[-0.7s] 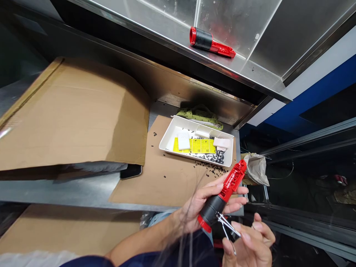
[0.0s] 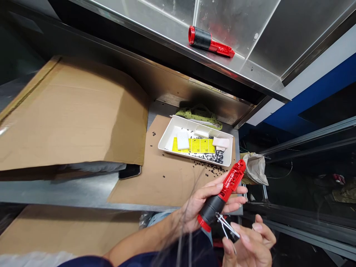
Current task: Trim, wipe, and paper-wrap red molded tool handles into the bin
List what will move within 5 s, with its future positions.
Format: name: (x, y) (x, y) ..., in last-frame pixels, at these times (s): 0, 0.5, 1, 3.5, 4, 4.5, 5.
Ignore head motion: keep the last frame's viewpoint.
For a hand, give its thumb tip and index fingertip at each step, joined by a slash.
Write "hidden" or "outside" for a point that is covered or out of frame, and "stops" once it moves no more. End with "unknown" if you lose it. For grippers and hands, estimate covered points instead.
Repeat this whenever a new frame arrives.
right hand: (223, 238)/(234, 245) (232, 239)/(243, 248) (235, 241)/(244, 251) unknown

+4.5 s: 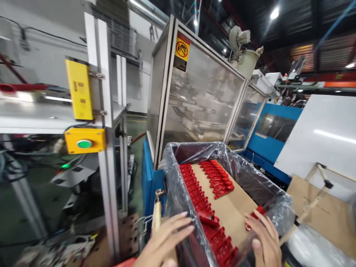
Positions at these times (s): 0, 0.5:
left hand: outside/(189, 234) outside/(216, 238)
right hand: (253, 245)/(244, 224) (268, 248)/(251, 236)

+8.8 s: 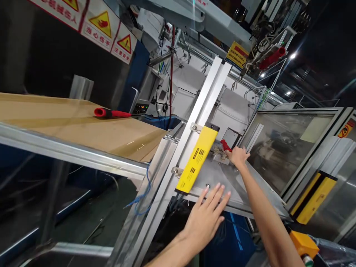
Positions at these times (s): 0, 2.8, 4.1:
red tool handle with black grip: (112, 113) outside hidden

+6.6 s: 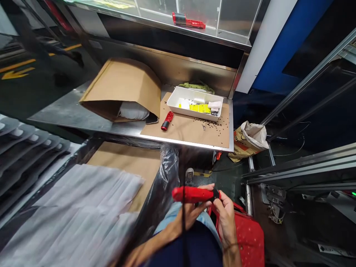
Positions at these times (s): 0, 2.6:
red tool handle with black grip: (196, 194) (155, 156)
left hand: (211, 202)/(212, 189) (161, 159)/(160, 145)
right hand: (213, 196)/(209, 193) (199, 129)/(202, 127)

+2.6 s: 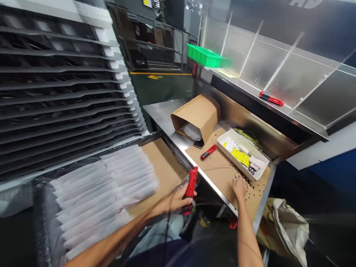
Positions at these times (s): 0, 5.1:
red tool handle with black grip: (190, 191) outside
left hand: (194, 199)/(199, 180) outside
right hand: (233, 177)/(236, 176) outside

